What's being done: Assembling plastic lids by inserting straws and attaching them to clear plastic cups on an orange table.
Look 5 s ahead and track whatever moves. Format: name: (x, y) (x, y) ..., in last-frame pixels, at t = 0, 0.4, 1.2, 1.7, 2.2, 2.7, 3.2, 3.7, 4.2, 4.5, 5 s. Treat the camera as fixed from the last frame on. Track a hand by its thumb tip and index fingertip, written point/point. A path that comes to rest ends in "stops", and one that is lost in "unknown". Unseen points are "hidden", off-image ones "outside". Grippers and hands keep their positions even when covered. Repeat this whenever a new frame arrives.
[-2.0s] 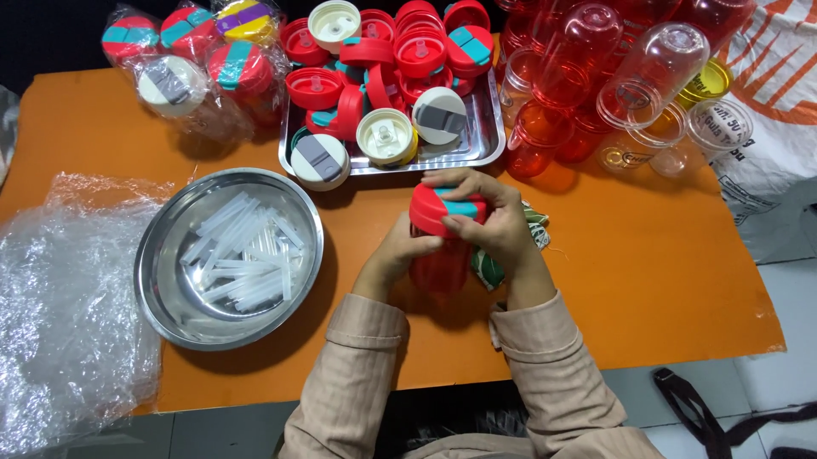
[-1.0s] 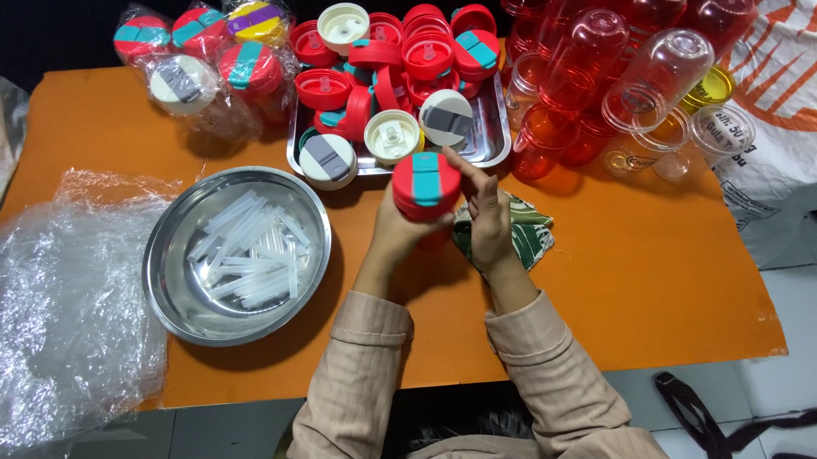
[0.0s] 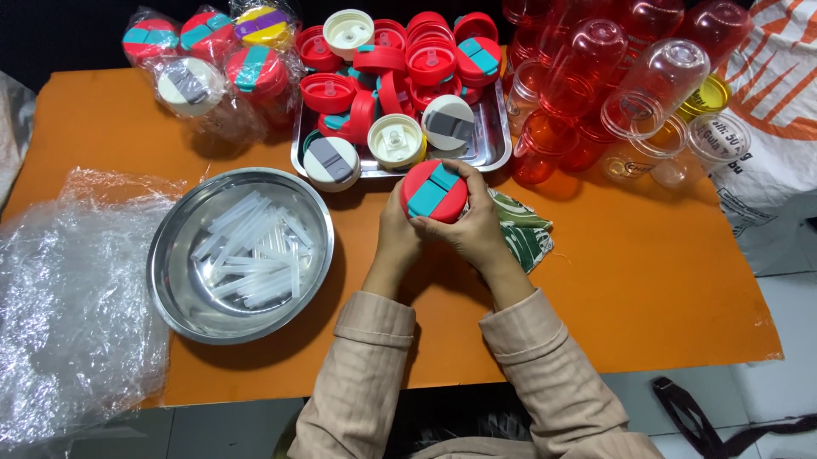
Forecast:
clear plastic bag: hidden hidden hidden (35, 336) (10, 344) (163, 318) (386, 288) (453, 294) (472, 298) (462, 299) (464, 300)
left hand: (442, 214)/(419, 175) (446, 220)/(417, 173) (135, 376)/(131, 369) (87, 405)/(60, 402) (33, 432)/outside (93, 415)/(89, 407) (304, 327)/(302, 319) (339, 291)/(364, 287) (349, 277)/(363, 276) (352, 276)/(367, 273) (333, 278)/(360, 280)
right hand: (410, 226)/(445, 161) (412, 224)/(454, 160) (274, 326)/(267, 322) (104, 384)/(103, 326) (109, 403)/(55, 375) (169, 419)/(138, 357) (455, 256)/(492, 204) (566, 238)/(566, 237) (589, 247)/(547, 223) (533, 227)/(528, 228) (537, 199)/(535, 228)

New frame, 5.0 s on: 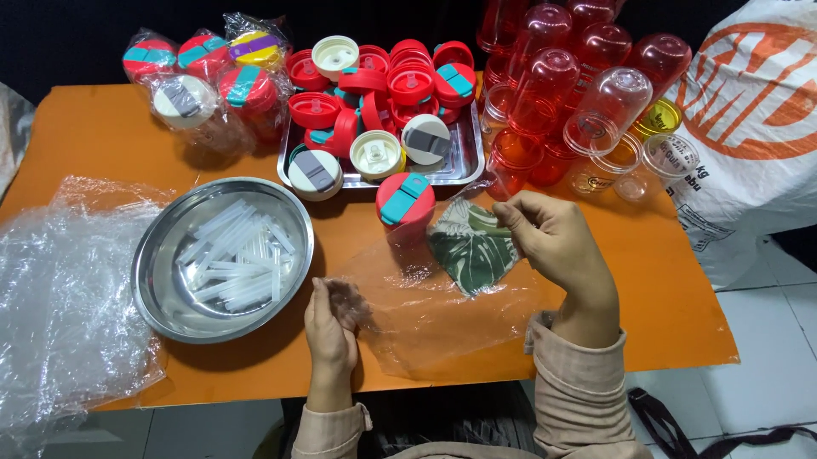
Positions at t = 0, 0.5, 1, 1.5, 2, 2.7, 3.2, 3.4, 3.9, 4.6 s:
clear plastic bag: (434, 300) (464, 254) (442, 258) (438, 264) (399, 275) (404, 278) (414, 257) (422, 252) (386, 272) (353, 237)
left hand: (312, 280)/(338, 283) (339, 282)/(367, 276) (352, 290)/(362, 292) (323, 289)/(328, 290) (316, 295)/(322, 292) (321, 300)/(326, 301) (332, 312)/(335, 307) (338, 317)/(291, 309) (399, 297)/(366, 252) (380, 287)/(354, 260)
right hand: (497, 203)/(497, 231) (574, 172)/(545, 203) (542, 207)/(534, 221) (552, 231)/(544, 243) (435, 231)/(436, 195) (404, 165)/(408, 145) (511, 243)/(505, 238) (511, 250)/(513, 247) (423, 270)/(421, 269) (373, 302)/(371, 305)

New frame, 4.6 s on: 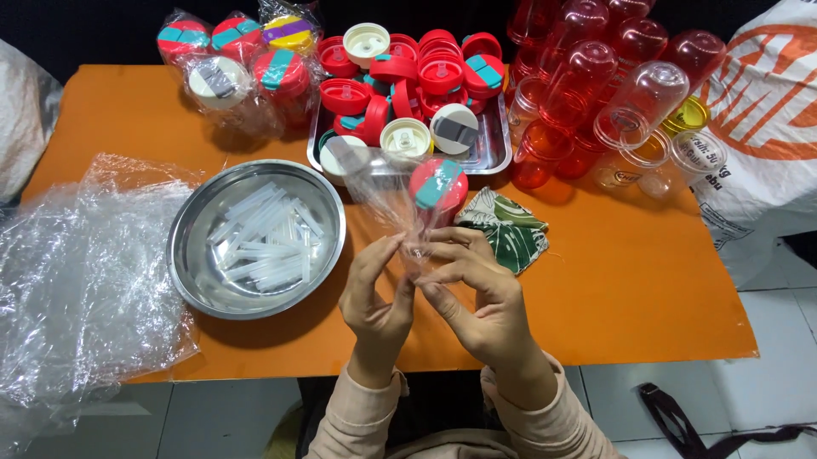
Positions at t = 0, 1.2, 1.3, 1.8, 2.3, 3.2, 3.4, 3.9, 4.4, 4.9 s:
red tumbler with red and teal lid: (438, 195) (438, 195) (438, 195) (445, 205) (520, 220) (525, 244) (511, 257) (479, 260) (494, 256) (440, 264)
clear plastic bag: (398, 219) (385, 241) (384, 240) (410, 238) (409, 243) (415, 248) (414, 249) (424, 244) (424, 248) (413, 240)
left hand: (419, 270)/(394, 244) (328, 233)/(336, 216) (329, 231)/(338, 216) (364, 239)/(369, 222) (400, 242)/(404, 229) (412, 248)/(416, 235) (413, 249)/(418, 235) (441, 271)/(448, 259) (387, 294)/(441, 262) (408, 255)/(423, 241)
right hand: (419, 283)/(417, 286) (542, 213)/(526, 193) (485, 202)/(475, 173) (440, 227)/(452, 181) (501, 249)/(572, 197) (504, 274)/(577, 223) (496, 293)/(562, 228) (463, 297)/(519, 235) (475, 290)/(540, 235) (450, 316)/(485, 242)

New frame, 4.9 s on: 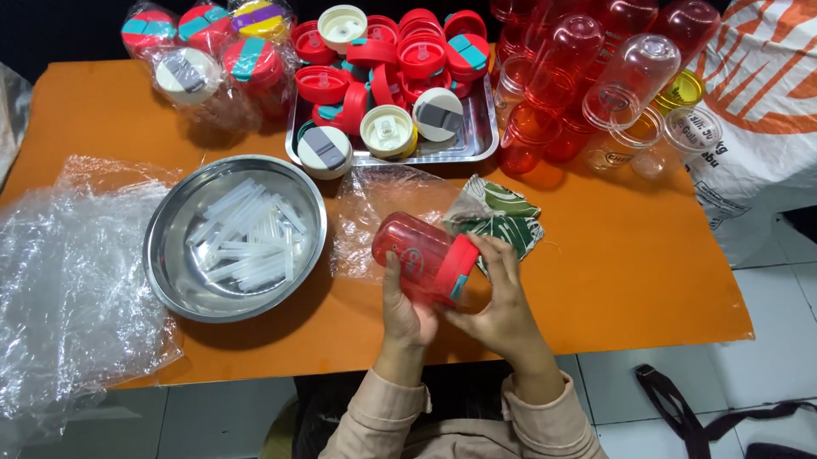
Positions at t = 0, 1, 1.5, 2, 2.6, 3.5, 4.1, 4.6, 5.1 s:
red tumbler with red and teal lid: (425, 259) (412, 246) (393, 229) (391, 233) (404, 235) (410, 237) (405, 232) (409, 236) (411, 246)
clear plastic bag: (396, 236) (416, 257) (397, 252) (397, 233) (412, 225) stops
left hand: (392, 251)/(408, 235) (452, 295)/(455, 271) (404, 291)/(462, 295) (335, 273)/(334, 249) (432, 314)/(420, 283) (414, 268)/(353, 164) (415, 275)/(382, 186) (401, 263)/(371, 192) (359, 197)/(363, 193)
right hand: (437, 311)/(469, 234) (407, 290)/(439, 218) (371, 257)/(398, 195) (478, 223)/(479, 196) (425, 265)/(470, 210) (436, 175)/(426, 165) (411, 247)/(422, 228) (502, 168)/(488, 142) (476, 217)/(465, 199)

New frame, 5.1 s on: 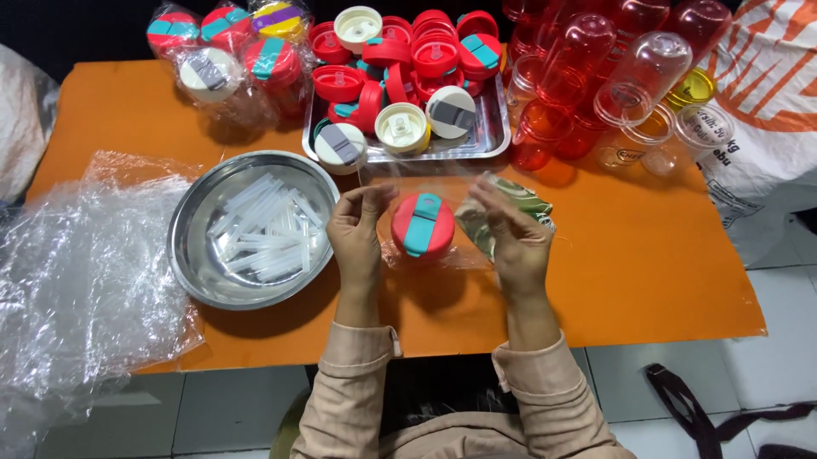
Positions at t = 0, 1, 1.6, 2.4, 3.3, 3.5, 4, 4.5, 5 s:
red tumbler with red and teal lid: (423, 231) (423, 231) (423, 231) (423, 231) (429, 234) (430, 237) (429, 241) (425, 246) (422, 214)
clear plastic bag: (425, 214) (427, 222) (429, 225) (427, 226) (428, 230) (429, 232) (427, 237) (425, 241) (422, 210)
left hand: (374, 189)/(378, 185) (361, 193)/(381, 202) (385, 193)/(386, 209) (397, 181)/(379, 224) (386, 226)/(383, 199) (390, 227)/(390, 203) (389, 228)/(387, 209) (384, 227)/(381, 208) (389, 201)/(416, 189)
right hand: (490, 208)/(479, 190) (500, 194)/(484, 196) (481, 197)/(475, 202) (452, 191)/(468, 217) (464, 217)/(465, 231) (465, 215)/(472, 238) (466, 220)/(470, 242) (399, 287)/(455, 209) (398, 208)/(442, 171)

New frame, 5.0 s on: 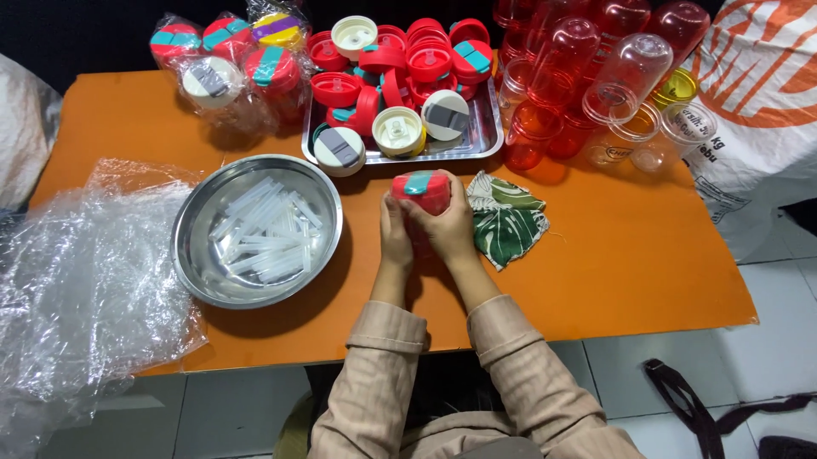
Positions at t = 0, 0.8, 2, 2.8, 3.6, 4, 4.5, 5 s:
red tumbler with red and teal lid: (421, 204) (423, 200) (418, 205) (430, 206) (390, 230) (363, 233) (279, 216) (103, 113)
clear plastic bag: (421, 204) (422, 201) (417, 207) (431, 207) (398, 230) (374, 232) (298, 219) (123, 119)
left hand: (389, 196)/(415, 185) (385, 195)/(401, 183) (379, 201)/(396, 187) (394, 212)/(406, 200) (422, 246)/(366, 227) (365, 243)/(331, 222) (335, 236)/(265, 195) (180, 107)/(69, 131)
right hand: (398, 204)/(439, 168) (400, 206)/(438, 169) (397, 229)/(431, 179) (404, 220)/(451, 185) (381, 261)/(435, 203) (378, 270)/(393, 223) (334, 296)/(329, 233) (258, 129)/(239, 112)

